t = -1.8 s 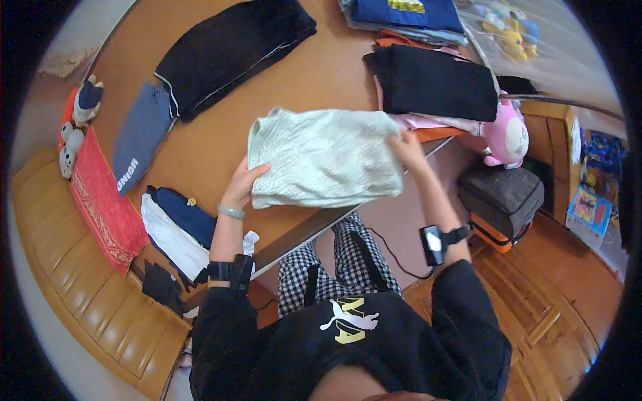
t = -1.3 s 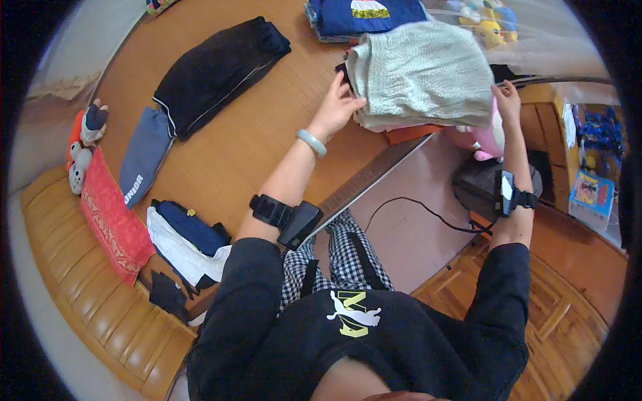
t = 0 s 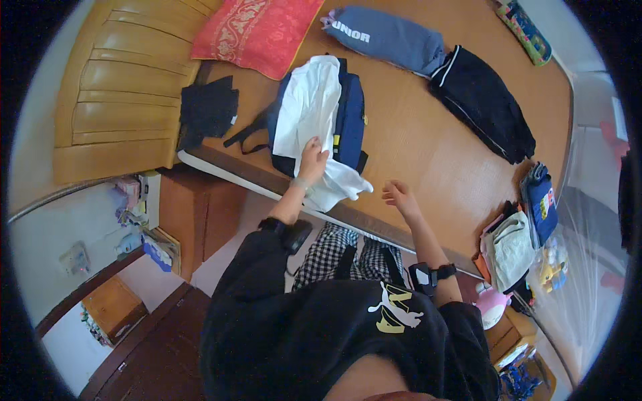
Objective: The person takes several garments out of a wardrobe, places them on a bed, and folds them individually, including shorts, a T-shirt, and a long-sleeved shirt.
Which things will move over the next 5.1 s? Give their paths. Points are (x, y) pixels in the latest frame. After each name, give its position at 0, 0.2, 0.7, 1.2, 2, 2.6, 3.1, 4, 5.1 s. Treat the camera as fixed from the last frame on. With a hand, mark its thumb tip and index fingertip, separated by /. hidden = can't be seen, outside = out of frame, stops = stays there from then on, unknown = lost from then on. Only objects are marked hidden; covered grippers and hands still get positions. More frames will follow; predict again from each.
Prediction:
white T-shirt: (313, 122) (362, 178) (438, 175) (485, 238) (553, 197) (556, 149) (549, 172) (578, 187) (588, 195)
left hand: (325, 146)/(322, 144) (352, 207)/(364, 202) (436, 178)/(436, 156) (533, 218)/(533, 213) (581, 164)/(581, 143) unknown
right hand: (389, 181)/(386, 181) (383, 152)/(362, 154) (408, 211)/(419, 192) (541, 259)/(561, 200) unknown

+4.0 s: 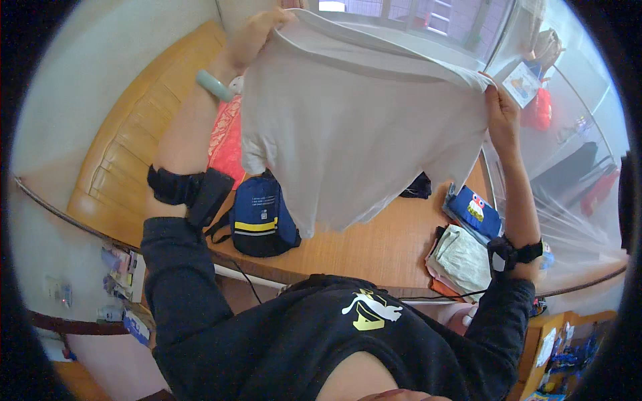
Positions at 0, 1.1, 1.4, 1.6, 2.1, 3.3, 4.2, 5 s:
white T-shirt: (356, 125) (367, 123) (360, 126) (357, 132) (363, 160) (377, 156) (392, 161) (393, 162)
left hand: (280, 15)/(296, 24) (280, 18)/(285, 13) (272, 25)/(276, 18) (262, 35)/(269, 28) (273, 60)/(278, 56) (272, 55)/(270, 52) (289, 79)/(295, 81) (319, 76)/(320, 82)
right hand: (488, 83)/(481, 79) (485, 101)/(483, 97) (483, 108)/(475, 102) (475, 118)/(463, 120) (463, 145)/(452, 149) (498, 131)/(496, 132) (508, 132)/(500, 136) (502, 144)/(498, 146)

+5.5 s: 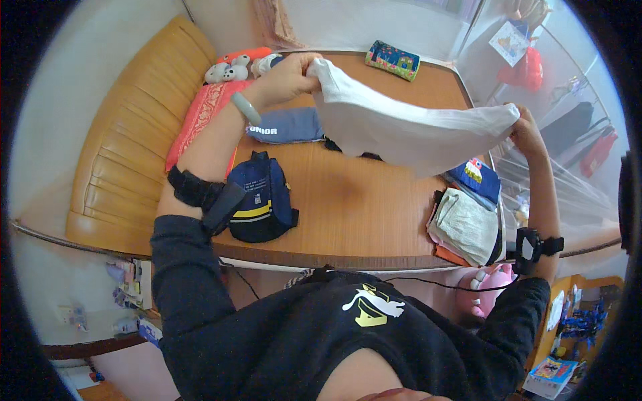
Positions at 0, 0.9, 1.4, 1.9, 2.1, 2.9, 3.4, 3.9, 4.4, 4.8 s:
white T-shirt: (411, 125) (407, 105) (363, 216) (366, 210) (367, 212) (364, 219) (367, 204) (363, 208) (429, 204) (467, 218)
left hand: (330, 77)/(334, 69) (338, 92)/(345, 78) (312, 265)/(318, 265) (325, 209)/(326, 218) (334, 218)/(328, 225) (321, 248)/(315, 246) (334, 186)/(324, 184) (329, 209)/(327, 207) (389, 210)/(388, 207) (415, 211)/(413, 204)
right hand: (504, 113)/(498, 109) (488, 120)/(487, 114) (385, 282)/(382, 277) (402, 245)/(403, 245) (397, 245)/(397, 251) (383, 271)/(386, 270) (409, 210)/(419, 212) (390, 225)/(393, 226) (461, 232)/(463, 230) (499, 237)/(512, 236)

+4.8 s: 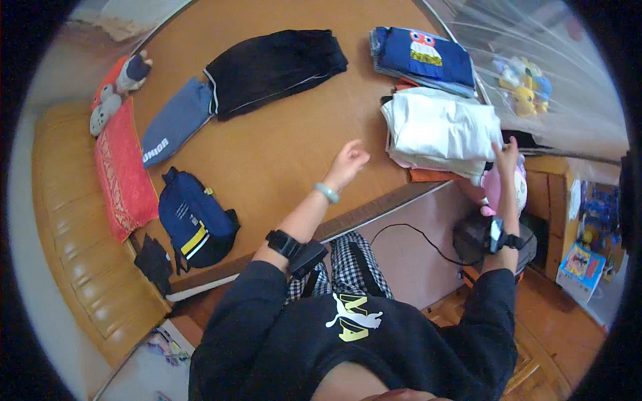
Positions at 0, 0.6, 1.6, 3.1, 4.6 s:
navy backpack with yellow stripe: (195, 220) (195, 220) (226, 243) (128, 276) (128, 273)
left hand: (367, 155)/(361, 140) (231, 254)/(234, 254) (255, 259)/(250, 250) (130, 295)/(131, 297) (158, 162)/(164, 164)
right hand: (492, 141)/(510, 135) (344, 169)/(348, 150) (237, 225)/(245, 218) (232, 241)/(237, 228) (278, 179)/(283, 177)

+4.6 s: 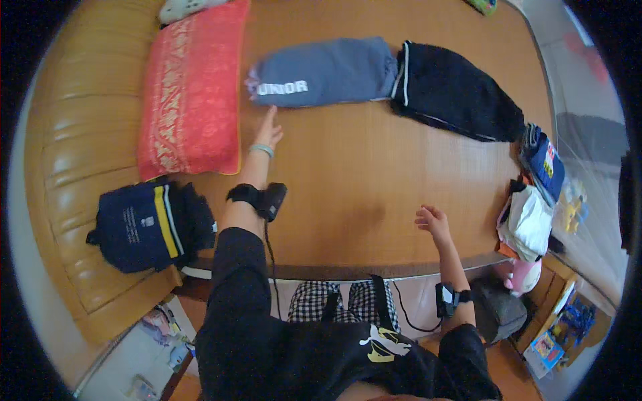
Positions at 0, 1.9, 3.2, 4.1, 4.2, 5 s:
blue-grey JUNIOR garment: (323, 72) (300, 220) (341, 233) (307, 229) (301, 232) hidden
black garment with white piping: (457, 92) (457, 92) (457, 92) (410, 181) (411, 182) (454, 318)
left hand: (274, 106)/(265, 111) (285, 246)/(273, 228) (317, 246)/(320, 232) (289, 249)/(285, 237) (283, 252)/(281, 239) (453, 327)/(452, 326)
right hand: (422, 207)/(420, 204) (330, 201)/(326, 181) (361, 201)/(363, 187) (443, 185)/(435, 183) (447, 190)/(440, 186) (425, 354)/(453, 347)

